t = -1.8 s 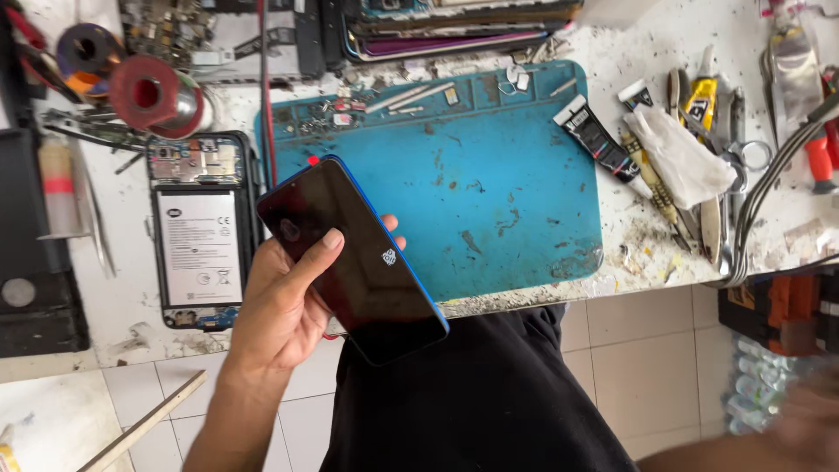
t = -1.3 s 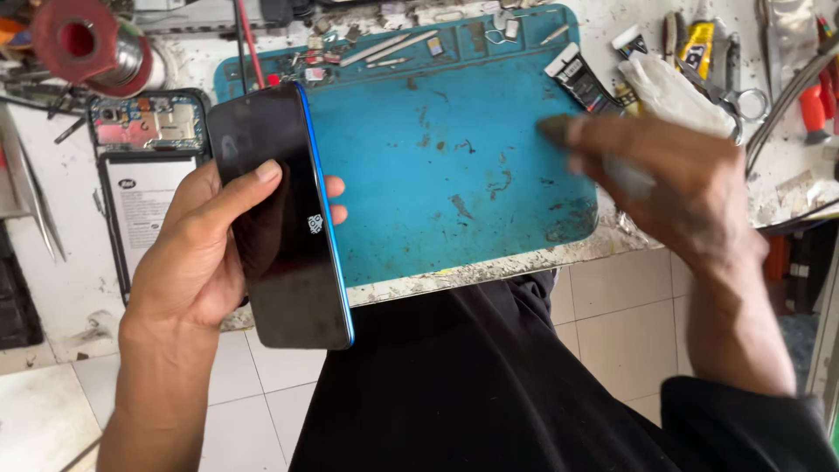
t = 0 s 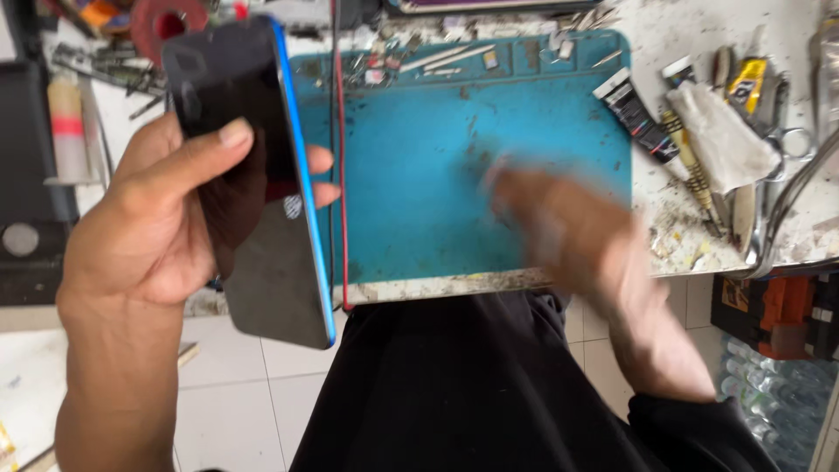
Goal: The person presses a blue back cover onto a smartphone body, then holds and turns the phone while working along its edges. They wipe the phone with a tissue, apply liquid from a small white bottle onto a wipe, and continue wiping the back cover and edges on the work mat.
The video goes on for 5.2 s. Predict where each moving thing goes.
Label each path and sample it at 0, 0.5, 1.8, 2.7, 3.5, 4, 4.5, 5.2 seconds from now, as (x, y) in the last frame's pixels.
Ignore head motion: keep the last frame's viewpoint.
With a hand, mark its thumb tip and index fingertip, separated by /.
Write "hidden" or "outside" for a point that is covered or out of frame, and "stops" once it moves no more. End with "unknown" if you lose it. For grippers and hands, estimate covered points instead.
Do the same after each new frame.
blue smartphone: (252, 184) (246, 194) (324, 204) (288, 197) (534, 401) (488, 190) (474, 198) (478, 184)
wooden-handled paintbrush: (518, 197) (488, 158) (673, 146) (562, 179) (733, 164) stops
white tissue: (724, 138) (724, 138) (724, 138) (724, 138) (724, 138) (724, 138) (724, 138) (818, 125)
left hand: (243, 133)/(285, 101) (237, 144)/(286, 113) (312, 164)/(337, 147) (246, 144)/(284, 138) (523, 381)/(540, 311) (387, 213)/(406, 196) (374, 251)/(392, 210) (409, 265)/(403, 216)
right hand: (502, 238)/(490, 223) (468, 209)/(441, 167) (607, 143)/(614, 121) (520, 188)/(522, 170) (645, 259)/(665, 223) (563, 216)/(548, 178) (549, 256)/(530, 206) (808, 143)/outside

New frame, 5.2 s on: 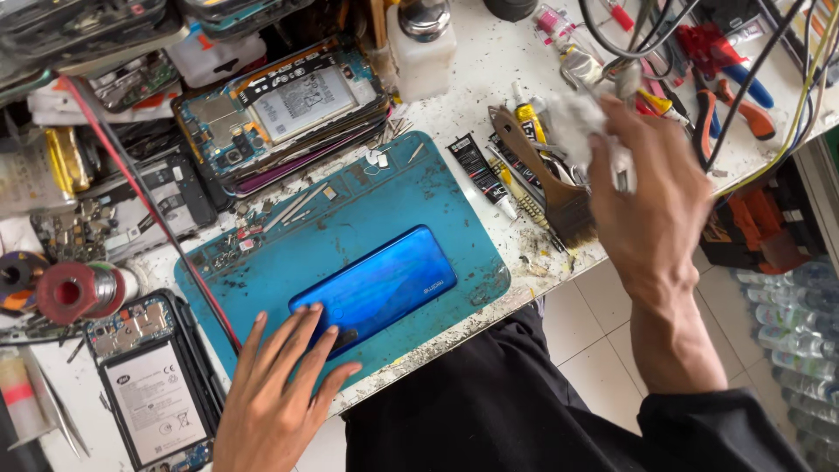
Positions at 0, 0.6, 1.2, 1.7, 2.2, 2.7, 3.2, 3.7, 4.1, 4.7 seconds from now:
white tissue: (587, 131) (433, 293) (426, 299) (434, 298) (423, 314) (401, 311) (411, 299) (399, 302) (405, 309) (399, 307)
left hand: (355, 368)/(330, 329) (424, 303)/(383, 248) (407, 307)/(383, 268) (399, 310)/(379, 269) (407, 310)/(387, 282) (384, 325)/(358, 300) (401, 303)/(392, 281) (385, 307)/(377, 289) (401, 322)/(392, 305) (394, 320)/(353, 271)
right hand: (594, 142)/(604, 109) (465, 282)/(462, 242) (445, 270)/(452, 239) (467, 260)/(470, 239) (443, 305)/(419, 271) (444, 307)/(443, 274) (446, 292)/(449, 237) (431, 269)/(430, 218) (423, 279)/(420, 260) (424, 297)/(415, 280)

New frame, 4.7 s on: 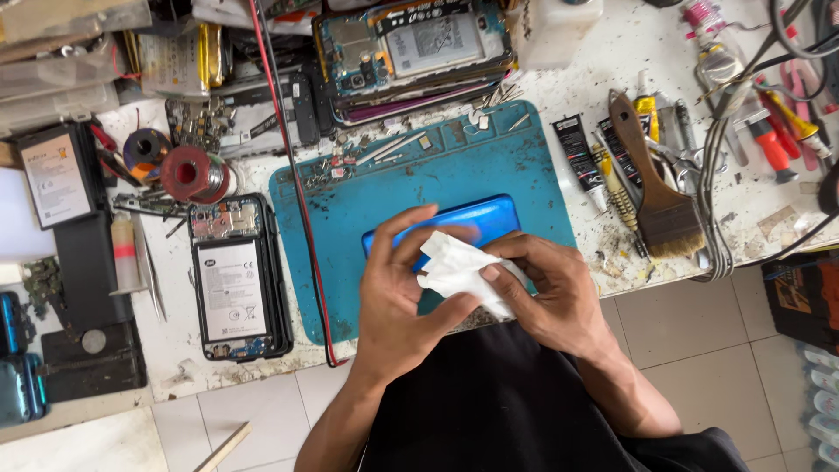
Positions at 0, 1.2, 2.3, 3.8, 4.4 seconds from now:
white tissue: (468, 273) (497, 302) (649, 72) (589, 84) (611, 89)
small white plastic bottle: (560, 30) (560, 30) (564, 113) (439, 315) (453, 269)
silver metal bottle cap: outside outside (600, 80) (581, 116) hidden
left hand: (466, 281)/(437, 225) (468, 305)/(474, 271) (465, 271)/(436, 200) (474, 363)/(446, 266) (478, 303)/(445, 224)
right hand: (490, 271)/(486, 252) (520, 337)/(506, 295) (560, 145)/(626, 75) (556, 136)/(589, 98) (596, 133)/(598, 101)

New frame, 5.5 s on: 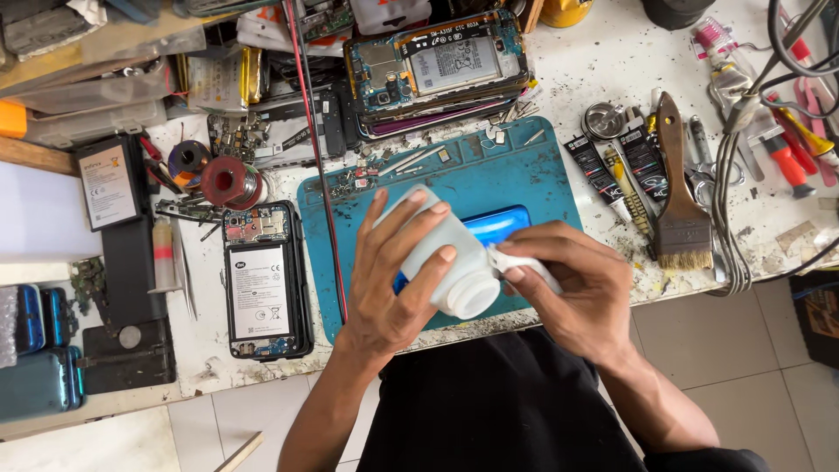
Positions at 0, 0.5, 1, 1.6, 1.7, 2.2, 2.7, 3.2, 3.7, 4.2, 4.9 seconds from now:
white tissue: (522, 267) (516, 290) (504, 276) (499, 274) (501, 275) (472, 273) (462, 265) (457, 263) (528, 242) (622, 77) (616, 104)
small white plastic bottle: (443, 260) (425, 245) (424, 244) (422, 241) (427, 241) (428, 235) (429, 233) (431, 235) (430, 221) (440, 222) (461, 229)
left hand: (473, 268)/(448, 250) (450, 254)/(442, 244) (446, 244)/(454, 239) (444, 242)/(459, 237) (446, 242)/(459, 236) (441, 238)/(449, 215) (429, 247)/(433, 199) (424, 256)/(429, 198) (450, 238)/(421, 183) (474, 243)/(432, 178) (492, 248)/(460, 187)
right hand: (511, 273)/(508, 247) (488, 310)/(476, 281) (485, 311)/(478, 284) (487, 302)/(464, 284) (495, 301)/(470, 281) (493, 290)/(472, 258) (472, 280)/(461, 252) (467, 278)/(462, 246) (511, 254)/(499, 215) (593, 119)/(606, 55) (572, 149)/(593, 71)

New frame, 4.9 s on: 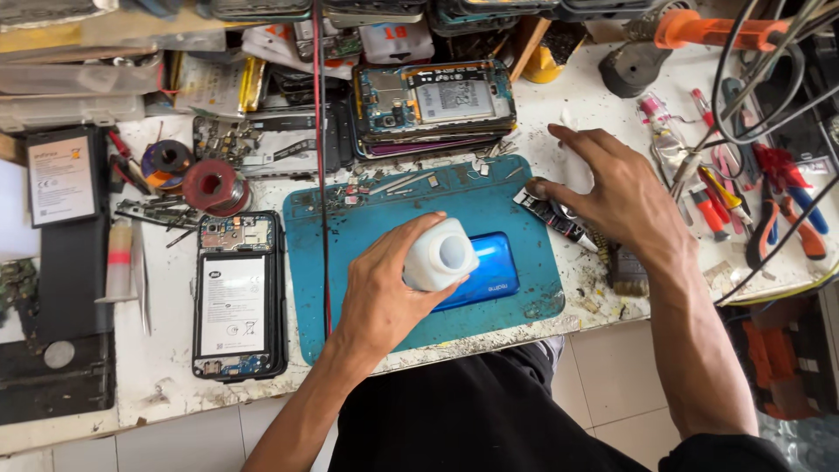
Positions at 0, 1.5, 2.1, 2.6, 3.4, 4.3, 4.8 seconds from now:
white tissue: (574, 157) (539, 224) (529, 235) (608, 219) (596, 263) (479, 334) (465, 381)
small white plastic bottle: (438, 256) (468, 265) (467, 255) (512, 206) (542, 88) hidden hidden
silver metal bottle cap: hidden (490, 247) (488, 239) (525, 179) (545, 65) hidden hidden
left hand: (465, 276)/(440, 215) (505, 306)/(476, 225) (500, 289)/(469, 215) (534, 239)/(509, 164) (551, 121)/(525, 48) (415, 369)/(392, 306) (426, 383)/(417, 355)
right hand: (537, 191)/(555, 128) (497, 278)/(525, 206) (487, 274)/(511, 217) (557, 246)/(607, 199) (579, 254)/(605, 236) (479, 331)/(469, 313) (473, 377)/(468, 362)

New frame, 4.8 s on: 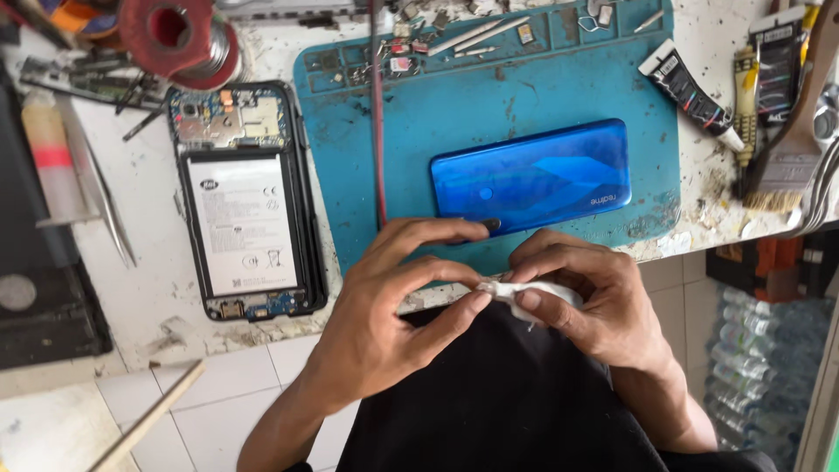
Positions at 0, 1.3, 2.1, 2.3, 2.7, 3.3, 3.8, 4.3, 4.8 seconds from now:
white tissue: (527, 296) (523, 267) (577, 202) (501, 223) (475, 220) (451, 196) (590, 163) (581, 165) (582, 179)
left hand: (484, 302)/(474, 269) (509, 426)/(467, 245) (496, 394)/(427, 226) (493, 389)/(423, 226) (489, 384)/(425, 230) (488, 384)/(434, 243) (481, 338)/(430, 234) (454, 285)/(422, 225) (432, 270)/(405, 229)
right hand: (528, 288)/(522, 270) (548, 276)/(542, 252) (551, 247)/(542, 211) (526, 268)/(513, 236) (514, 267)/(508, 232) (505, 237)/(490, 178) (568, 223)/(568, 182) (574, 207)/(575, 174) (579, 205)/(581, 158)

